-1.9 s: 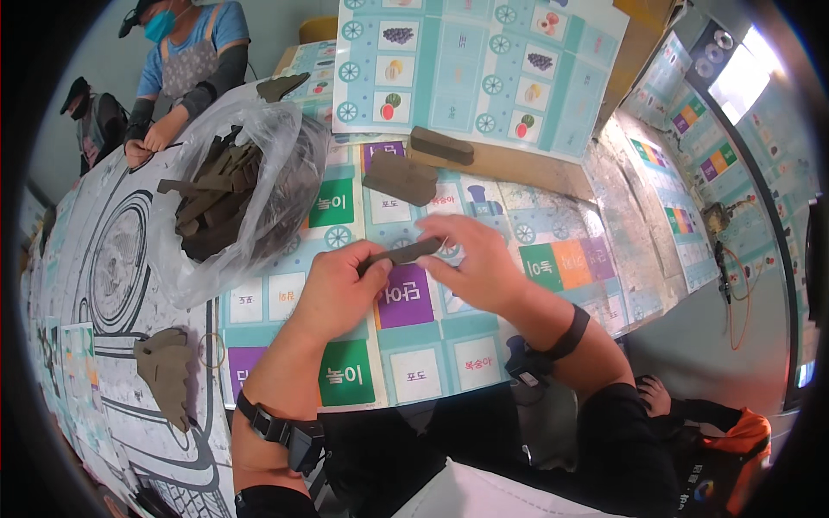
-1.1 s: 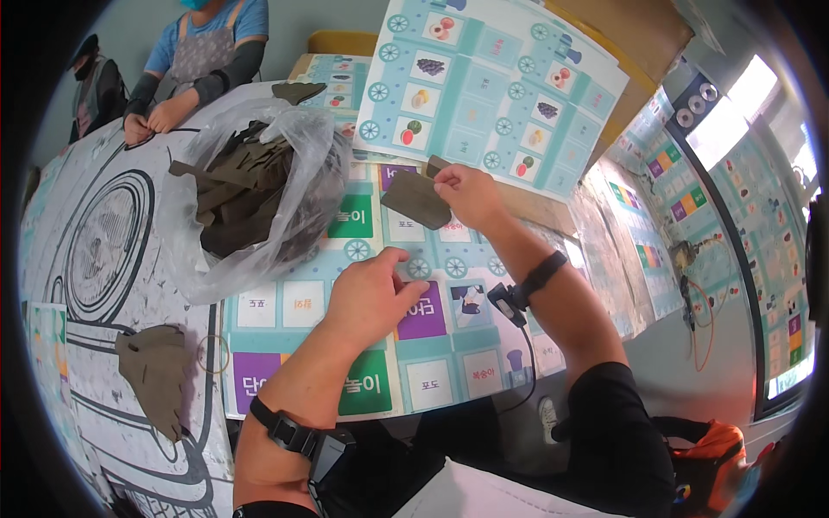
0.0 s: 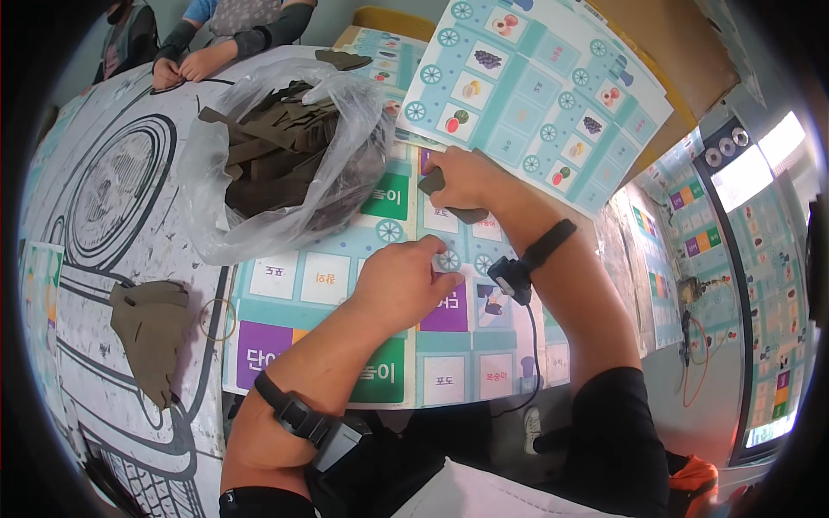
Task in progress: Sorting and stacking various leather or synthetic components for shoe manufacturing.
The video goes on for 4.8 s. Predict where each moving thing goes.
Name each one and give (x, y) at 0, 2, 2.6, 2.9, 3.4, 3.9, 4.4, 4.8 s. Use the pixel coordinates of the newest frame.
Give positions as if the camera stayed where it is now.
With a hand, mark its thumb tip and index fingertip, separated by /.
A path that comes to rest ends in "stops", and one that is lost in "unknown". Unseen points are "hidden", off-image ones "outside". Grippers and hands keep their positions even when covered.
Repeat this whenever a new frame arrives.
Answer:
left hand: (456, 280)/(438, 253) (417, 252)/(412, 235) (424, 229)/(408, 174) (416, 228)/(409, 171) (427, 230)/(412, 167) (424, 235)/(415, 166) (425, 238)/(413, 173) (429, 233)/(412, 174)
right hand: (437, 202)/(431, 172) (472, 252)/(470, 250) (463, 248)/(460, 249) (464, 248)/(461, 250) (480, 229)/(471, 191) (481, 232)/(465, 200) (480, 239)/(464, 195) (476, 242)/(462, 200)

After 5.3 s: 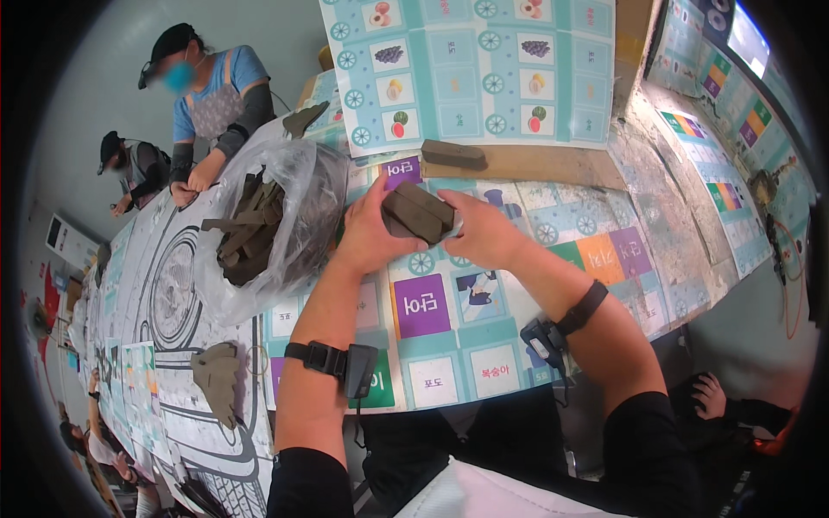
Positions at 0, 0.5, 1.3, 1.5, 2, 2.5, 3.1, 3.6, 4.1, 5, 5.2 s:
left hand: (420, 248)/(386, 174) (417, 253)/(389, 177) (330, 191)/(372, 191) (327, 190)/(374, 189) (335, 193)/(387, 199) (326, 190)/(381, 189) (422, 248)/(409, 206) (421, 247)/(411, 208) (419, 234)/(393, 198) (405, 227)/(389, 199) (387, 210)/(374, 190)
right hand: (446, 244)/(444, 193) (438, 249)/(445, 193) (464, 235)/(448, 198) (462, 238)/(445, 201) (450, 248)/(434, 211) (447, 241)/(431, 198) (438, 237)/(426, 209) (439, 238)/(428, 210) (439, 237)/(435, 194) (443, 232)/(433, 197) (448, 228)/(443, 197)

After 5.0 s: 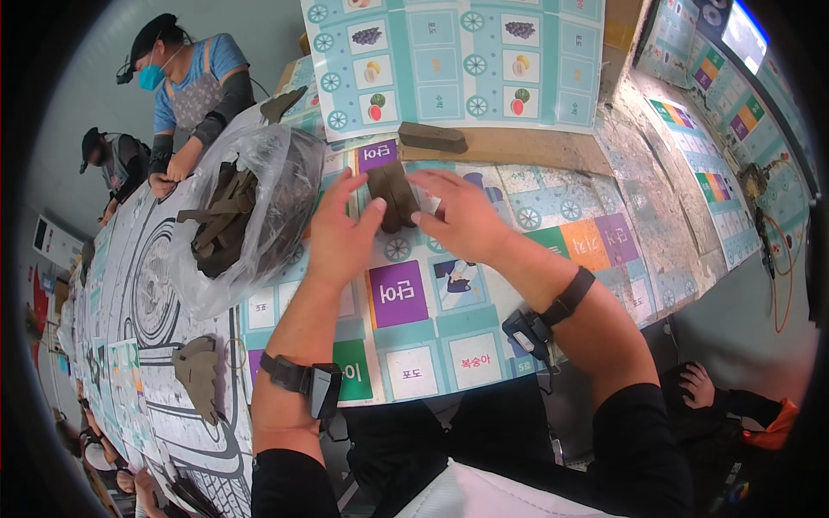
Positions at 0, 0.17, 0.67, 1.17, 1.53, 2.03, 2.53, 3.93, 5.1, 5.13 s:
left hand: (380, 213)/(364, 184) (361, 195)/(348, 175) (352, 235)/(345, 226) (355, 254)/(347, 236) (319, 261)/(327, 254) unknown
right hand: (419, 217)/(409, 180) (424, 213)/(420, 181) (440, 205)/(440, 194) (462, 196)/(470, 208) (439, 241)/(443, 229) (419, 240)/(426, 231) (424, 241)/(432, 232) (463, 223)/(462, 209) (462, 247)/(451, 217) (462, 247)/(449, 217)

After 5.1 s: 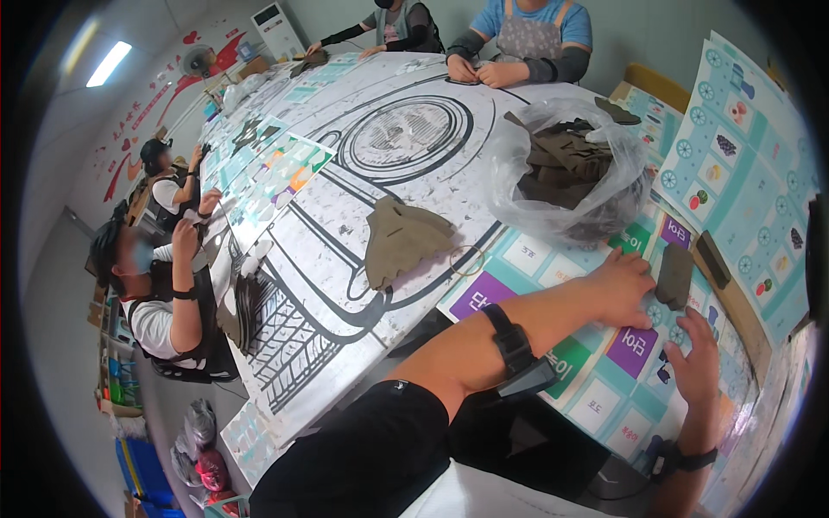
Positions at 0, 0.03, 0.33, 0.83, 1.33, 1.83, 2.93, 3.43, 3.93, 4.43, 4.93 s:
right hand: (672, 350)/(682, 323) (671, 349)/(682, 322) (668, 355)/(680, 321) (667, 355)/(680, 322) (668, 356)/(682, 327) (666, 356)/(680, 323) (664, 356)/(679, 323) (663, 357)/(679, 321) (668, 353)/(685, 321) (657, 349)/(677, 320) (651, 350)/(667, 320)

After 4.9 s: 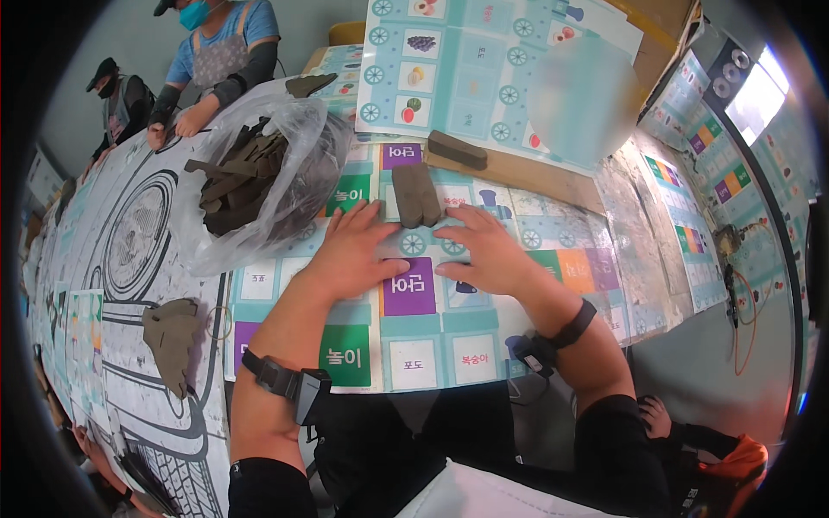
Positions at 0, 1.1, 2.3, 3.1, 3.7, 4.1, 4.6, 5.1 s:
left hand: (398, 271)/(393, 228) (420, 260)/(411, 235) (417, 260)/(408, 228) (419, 258)/(407, 225) (415, 252)/(412, 223) (416, 257)/(414, 225) (414, 255)/(407, 208) (398, 261)/(381, 215)

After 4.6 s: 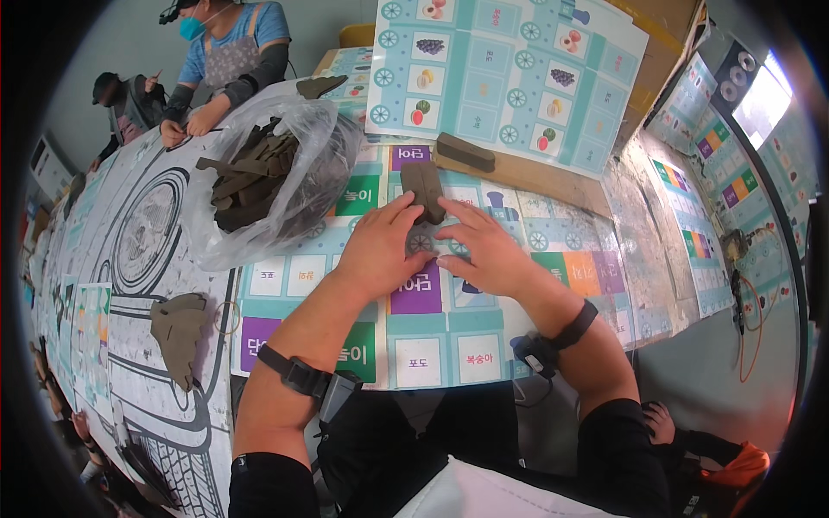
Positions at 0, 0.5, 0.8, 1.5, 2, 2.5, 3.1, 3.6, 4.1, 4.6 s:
stack of large dark shoe panels with white patch: (149, 471) (149, 471) (149, 471) (149, 471) (149, 471) (149, 471) (149, 471) (149, 471) (153, 477) (134, 420)
left hand: (423, 255)/(417, 209) (406, 261)/(390, 215) (411, 263)/(394, 215) (411, 263)/(393, 215) (413, 263)/(396, 215) (414, 263)/(398, 215) (418, 260)/(400, 218) (115, 441)/(105, 433) (155, 484)/(153, 482) (149, 453)/(130, 408)
right hand: (446, 263)/(441, 238) (454, 256)/(458, 215) (456, 259)/(458, 218) (458, 259)/(458, 218) (457, 258)/(459, 218) (463, 258)/(464, 219) (475, 246)/(469, 209) (477, 245)/(471, 208) (473, 244)/(466, 208) (476, 238)/(475, 203)

